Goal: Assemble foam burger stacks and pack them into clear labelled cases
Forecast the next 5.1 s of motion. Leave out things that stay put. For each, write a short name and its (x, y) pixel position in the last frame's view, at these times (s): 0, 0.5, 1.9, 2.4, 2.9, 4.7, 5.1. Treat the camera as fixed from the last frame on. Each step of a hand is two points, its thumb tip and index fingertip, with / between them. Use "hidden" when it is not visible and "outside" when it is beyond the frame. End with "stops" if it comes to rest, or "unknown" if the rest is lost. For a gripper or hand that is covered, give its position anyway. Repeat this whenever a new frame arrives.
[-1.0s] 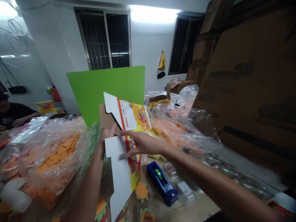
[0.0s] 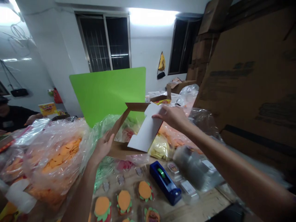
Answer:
burger-print cardboard display box: (136, 126) (139, 128) (138, 129) (136, 132) (137, 133) (143, 132) (142, 132)
right hand: (151, 117)/(159, 115) (152, 119)/(157, 117) (152, 111)/(155, 117) (139, 113)/(142, 116) (140, 124)/(135, 124) (142, 120)/(142, 116) (145, 122)/(146, 114)

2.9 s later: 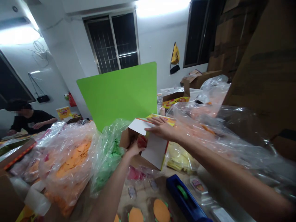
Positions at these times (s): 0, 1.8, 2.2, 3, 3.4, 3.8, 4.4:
burger-print cardboard display box: (148, 139) (155, 139) (153, 139) (161, 147) (172, 166) (178, 167) (163, 157)
left hand: (145, 148)/(140, 137) (141, 147)/(136, 140) (144, 146)/(142, 141) (150, 152)/(139, 136) (144, 162)/(126, 132) (149, 158)/(121, 134) (99, 156)/(106, 142)
right hand: (151, 130)/(145, 129) (154, 125)/(153, 119) (158, 127)/(159, 117) (176, 157)/(162, 149) (193, 172)/(175, 169) (199, 177)/(181, 167) (169, 182)/(159, 170)

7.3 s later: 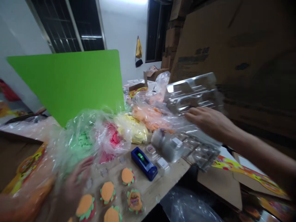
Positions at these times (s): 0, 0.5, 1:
clear plastic compartment tray: (193, 99) outside hidden
left hand: (97, 168)/(97, 155) outside unknown
right hand: (185, 119)/(180, 122) (28, 208)/(11, 191) outside

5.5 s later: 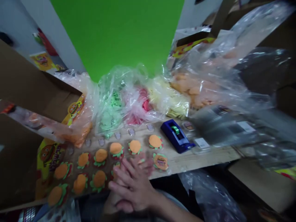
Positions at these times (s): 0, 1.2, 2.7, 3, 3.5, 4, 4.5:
foam burger in clear labelled case: (155, 142) (155, 142) (160, 145) (156, 148) (155, 151) (151, 151) (157, 158)
right hand: (126, 191)/(117, 174) (183, 166)/(179, 167) (201, 145)/(192, 139) (210, 153)/(191, 140) (195, 160)/(193, 139) (199, 152)/(188, 137) (198, 153)/(191, 141)

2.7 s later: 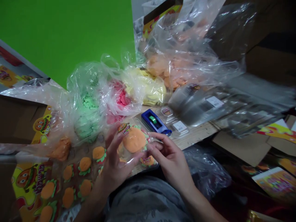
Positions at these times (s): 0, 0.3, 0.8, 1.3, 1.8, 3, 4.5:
foam burger in clear labelled case: (135, 141) (129, 146) (127, 151) (123, 151) (129, 157) (134, 197) (143, 172)
left hand: (139, 151)/(124, 136) (136, 160)/(137, 155) (138, 176)/(126, 161) (128, 171)/(125, 160) (106, 177)/(109, 162) (125, 171)/(128, 178) (114, 179)/(118, 164)
right hand: (147, 144)/(146, 136) (152, 153)/(141, 140) (136, 167)/(137, 141) (138, 157)/(132, 140) (140, 157)/(134, 144) (130, 182)/(129, 186) (141, 163)/(139, 158)

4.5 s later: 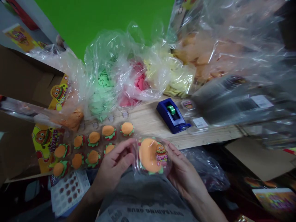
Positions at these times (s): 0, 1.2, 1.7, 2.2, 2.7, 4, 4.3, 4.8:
foam burger in clear labelled case: (151, 155) (149, 148) (151, 146) (149, 145) (149, 142) (141, 151) (141, 155) (145, 164)
left hand: (132, 153)/(134, 141) (127, 163)/(126, 141) (136, 163)/(128, 139) (136, 165)/(132, 139) (134, 153)/(129, 141) (122, 146)/(124, 142) (123, 147)/(127, 146) (131, 155)/(133, 156)
right hand: (164, 145)/(159, 140) (170, 141)/(164, 134) (169, 137)/(164, 130) (170, 137)/(165, 129) (169, 137)/(167, 129) (158, 146)/(154, 140) (155, 150)/(151, 143) (158, 159)/(150, 157)

